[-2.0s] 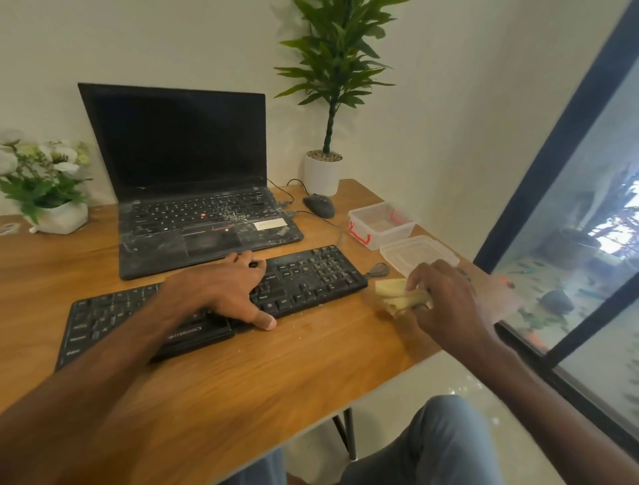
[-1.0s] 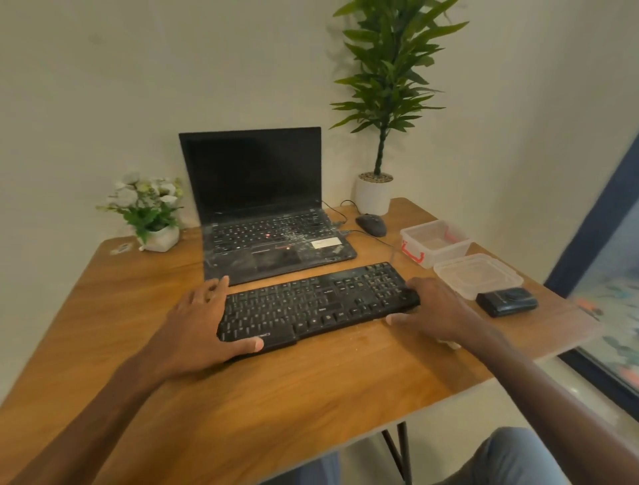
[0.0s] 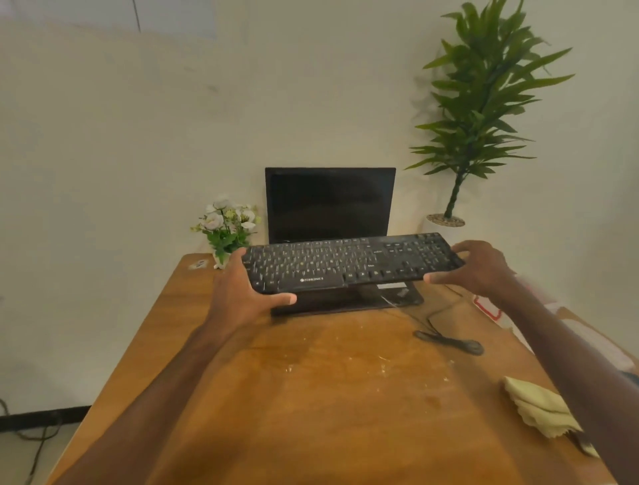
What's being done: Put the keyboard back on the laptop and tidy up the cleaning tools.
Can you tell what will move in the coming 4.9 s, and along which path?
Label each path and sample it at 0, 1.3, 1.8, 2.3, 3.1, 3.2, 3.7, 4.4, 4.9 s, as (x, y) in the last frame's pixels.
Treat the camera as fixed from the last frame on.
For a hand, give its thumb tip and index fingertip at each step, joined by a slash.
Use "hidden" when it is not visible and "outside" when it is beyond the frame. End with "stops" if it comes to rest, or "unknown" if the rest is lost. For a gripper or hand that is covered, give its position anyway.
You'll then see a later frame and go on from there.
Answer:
black external keyboard: (349, 261) (337, 254) (338, 260) stops
yellow cleaning cloth: (541, 408) (541, 408) (541, 408) (541, 408) (541, 408) (549, 414) (543, 407) (492, 331) (493, 346)
left hand: (301, 301)/(248, 251) (303, 277)/(259, 251) (303, 283)/(252, 256) (297, 280)/(275, 263) (465, 344)/(464, 340) (496, 367)/(496, 363) (529, 358)/(521, 344) (479, 282)/(480, 291) (482, 306)/(482, 317)
right hand: (422, 276)/(449, 256) (390, 266)/(407, 254) (392, 274)/(409, 255) (401, 289)/(414, 268) (523, 364)/(542, 372) (534, 393)/(540, 385) (537, 364)/(532, 372) (534, 358)/(526, 354) (527, 340)/(523, 337)

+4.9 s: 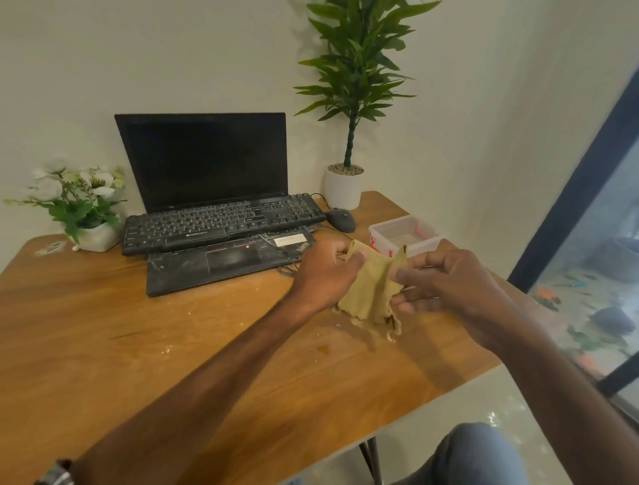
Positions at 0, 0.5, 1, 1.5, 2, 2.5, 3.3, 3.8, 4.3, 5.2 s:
yellow cleaning cloth: (372, 286) (377, 307) (377, 292) (419, 260) (407, 201) (404, 213) (398, 240) stops
clear plastic box with red latches: (405, 238) (405, 238) (405, 238) (405, 238) (407, 239) (395, 243) (391, 247) (394, 245) (399, 243) (408, 243)
clear plastic lid: (432, 264) (432, 264) (432, 264) (432, 264) (432, 264) (432, 264) (432, 264) (432, 264) (440, 279) (422, 231)
left hand: (362, 249)/(365, 259) (373, 246)/(375, 279) (370, 245)/(374, 270) (399, 236)/(386, 231) (389, 252)/(387, 234) (396, 251)/(385, 231) (386, 260)/(377, 240) (385, 258)/(378, 243) (384, 261)/(377, 236) (383, 233)/(381, 245)
right hand: (395, 275)/(395, 273) (384, 260)/(379, 270) (399, 265)/(404, 254) (422, 251)/(423, 242) (407, 207)/(414, 200) (387, 240)/(399, 249) (408, 249)/(398, 244) (381, 243)/(389, 261) (452, 264)/(456, 256) (469, 223)/(463, 215)

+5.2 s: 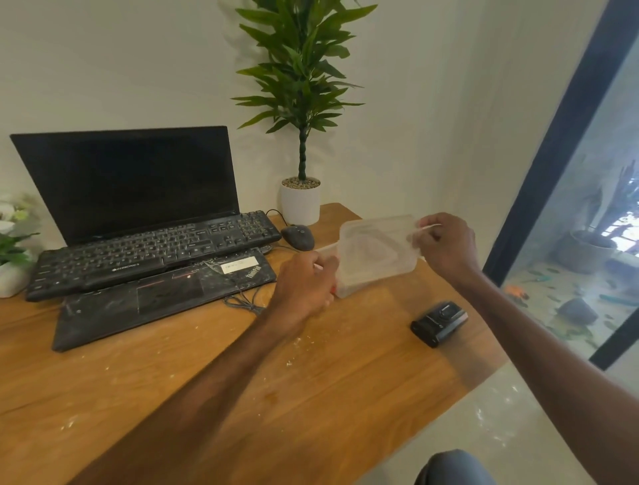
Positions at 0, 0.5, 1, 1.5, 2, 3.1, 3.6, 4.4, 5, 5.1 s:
clear plastic box with red latches: (359, 271) (359, 271) (359, 271) (359, 271) (353, 287) (358, 290) (353, 290) (361, 290) stops
clear plastic lid: (377, 248) (378, 233) (348, 239) (349, 257) (354, 268) (358, 272) (352, 271) (361, 276) stops
left hand: (334, 253)/(334, 266) (347, 246)/(347, 276) (330, 246)/(319, 246) (321, 256)/(314, 252) (323, 253)/(320, 255) (325, 270)/(304, 268) (321, 265)/(310, 277) (346, 288)/(315, 265) (316, 284)/(308, 286) (308, 273)/(299, 274)
right hand: (426, 235)/(420, 227) (421, 203)/(420, 193) (405, 227)/(394, 229) (376, 244)/(387, 254) (385, 265)/(387, 266) (387, 267)/(398, 267) (395, 259)/(391, 254) (447, 329)/(411, 297) (409, 270)/(407, 266) (409, 274)/(407, 272)

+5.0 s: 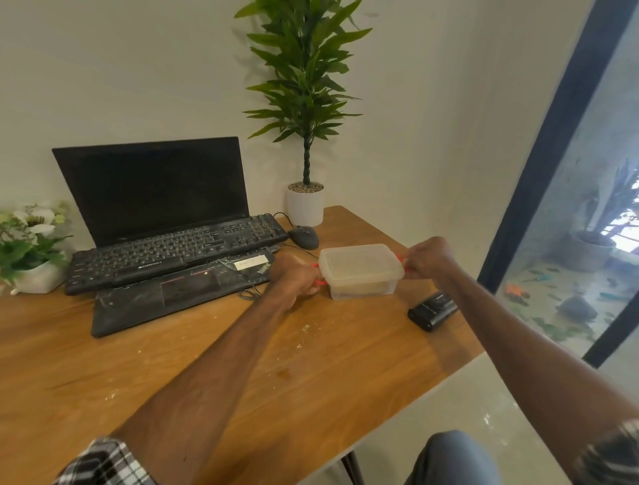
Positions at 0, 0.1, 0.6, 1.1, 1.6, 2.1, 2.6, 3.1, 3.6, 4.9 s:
clear plastic box with red latches: (361, 279) (362, 280) (362, 280) (362, 280) (362, 280) (362, 280) (362, 280) (362, 280) (362, 287) (357, 245)
clear plastic lid: (361, 264) (361, 265) (364, 263) (352, 240) (355, 236) (364, 260) (363, 262) (360, 268) (361, 269) (358, 234)
small black cleaning tool case: (432, 311) (432, 311) (428, 309) (386, 255) (361, 267) (364, 273) (364, 273) (364, 273) (364, 273) (359, 236)
left hand: (322, 277)/(315, 279) (314, 267)/(306, 269) (354, 284)/(337, 262) (356, 235)/(341, 244) (347, 235)/(338, 244) (358, 275)/(338, 243) (356, 278)/(341, 246) (329, 263)/(316, 256) (333, 273)/(325, 277) (340, 255)/(331, 247)
right hand: (406, 263)/(404, 260) (406, 268)/(405, 266) (440, 326)/(410, 302) (388, 266)/(369, 247) (368, 273)/(353, 261) (416, 257)/(411, 262) (390, 254)/(392, 262) (387, 259)/(392, 266) (386, 265)/(390, 272) (395, 237)/(395, 233)

